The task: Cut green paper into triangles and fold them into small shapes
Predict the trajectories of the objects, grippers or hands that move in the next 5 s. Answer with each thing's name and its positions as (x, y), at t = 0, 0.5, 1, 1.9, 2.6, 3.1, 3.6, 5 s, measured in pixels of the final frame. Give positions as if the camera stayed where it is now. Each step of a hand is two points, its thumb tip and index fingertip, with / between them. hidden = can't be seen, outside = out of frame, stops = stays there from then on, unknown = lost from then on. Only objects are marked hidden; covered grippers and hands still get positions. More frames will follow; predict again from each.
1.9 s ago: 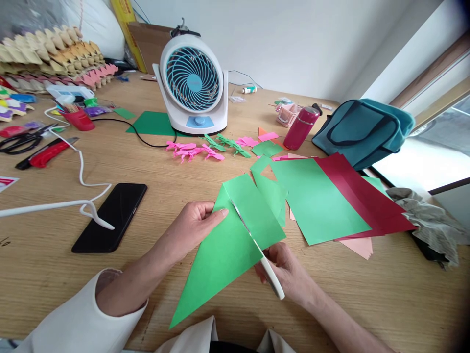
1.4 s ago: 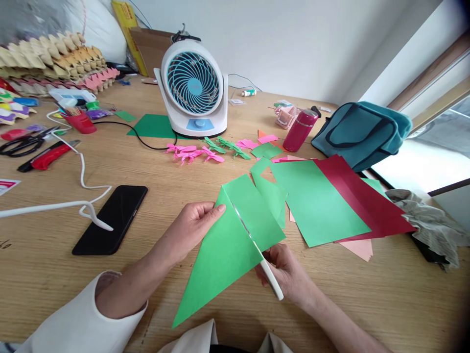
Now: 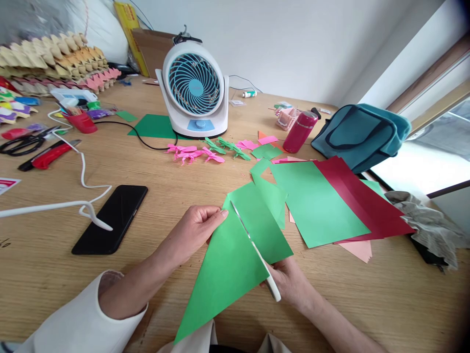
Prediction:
white-handled scissors: (261, 260) (261, 259) (261, 259) (266, 237) (276, 227) (262, 247) (276, 222) (330, 217)
green paper triangle: (224, 267) (225, 269) (229, 274) (225, 248) (231, 245) (218, 236) (223, 223) (215, 203)
green paper offcut strip: (261, 222) (262, 223) (265, 227) (254, 214) (254, 214) (254, 214) (254, 214) (263, 211)
left hand: (230, 211)/(213, 232) (231, 212)/(216, 234) (235, 217)/(225, 240) (225, 205)/(213, 224) (246, 230)/(241, 235) (235, 215)/(231, 218) (222, 200)/(221, 215) (206, 189)/(204, 189)
right hand: (245, 261)/(251, 271) (246, 259)/(240, 244) (248, 255)/(243, 232) (259, 240)/(254, 247) (257, 246)/(259, 233) (252, 255)/(254, 261) (275, 231)/(279, 234) (280, 221)/(280, 222)

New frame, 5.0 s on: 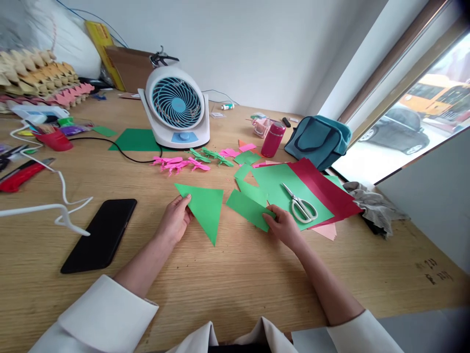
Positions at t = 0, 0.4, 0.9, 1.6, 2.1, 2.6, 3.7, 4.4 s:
green paper triangle: (205, 207) (201, 209) (204, 207) (216, 208) (222, 203) (221, 210) (203, 209) (188, 210)
green paper offcut strip: (248, 209) (251, 176) (254, 196) stops
left hand: (196, 195)/(194, 195) (195, 195)/(194, 197) (191, 192)/(191, 193) (207, 202)/(204, 198) (201, 198)/(195, 195) (211, 215)/(213, 203) (235, 235)/(239, 215) (221, 219)/(222, 202)
right hand: (263, 215)/(264, 217) (259, 179)/(260, 180) unknown

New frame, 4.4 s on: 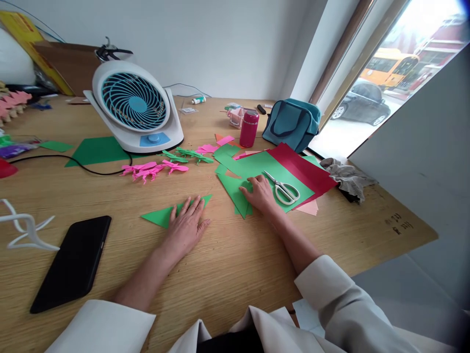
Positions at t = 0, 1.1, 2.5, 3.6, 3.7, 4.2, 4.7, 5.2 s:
green paper offcut strip: (239, 188) (248, 192) stops
green paper triangle: (236, 199) (237, 195) (226, 222) (222, 238) (222, 238) (219, 229) (220, 203) (217, 205)
left hand: (208, 218)/(207, 201) (176, 205)/(178, 201) unknown
right hand: (241, 187)/(247, 180) (237, 178)/(240, 181) (249, 199)/(239, 190) (246, 224)/(237, 225) (247, 223)/(237, 224) (241, 214)/(239, 211) (244, 207)/(247, 204) (243, 209)/(244, 206)

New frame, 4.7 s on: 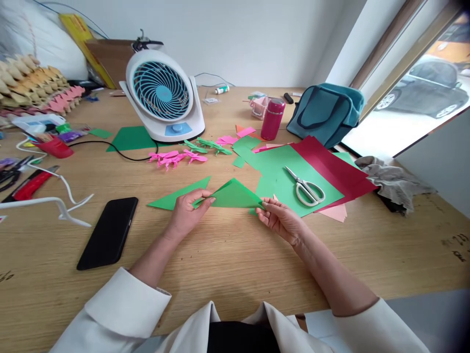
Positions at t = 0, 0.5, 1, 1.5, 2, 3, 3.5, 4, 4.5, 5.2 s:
green paper offcut strip: (266, 185) (266, 185) (266, 185) (259, 194) (235, 179) (244, 156) stops
green paper triangle: (234, 196) (231, 198) (232, 204) (238, 223) (238, 229) (236, 219) (235, 219) (235, 222) (233, 223) (232, 230)
left hand: (215, 199)/(214, 197) (210, 197)/(210, 201) (221, 210)/(222, 202) (220, 219)/(225, 220) (225, 233)/(230, 233) (222, 227)/(225, 228) (222, 225)/(228, 223) (217, 232)/(221, 230) (222, 231)/(219, 231) (236, 248)/(240, 221)
right hand: (259, 203)/(262, 200) (257, 205)/(259, 202) (256, 208)/(254, 203) (267, 207)/(262, 201) (240, 202)/(238, 188) (246, 192)/(240, 186) (252, 221)/(246, 214) (253, 221)/(246, 216) (254, 218)/(246, 219) (252, 219)/(249, 220)

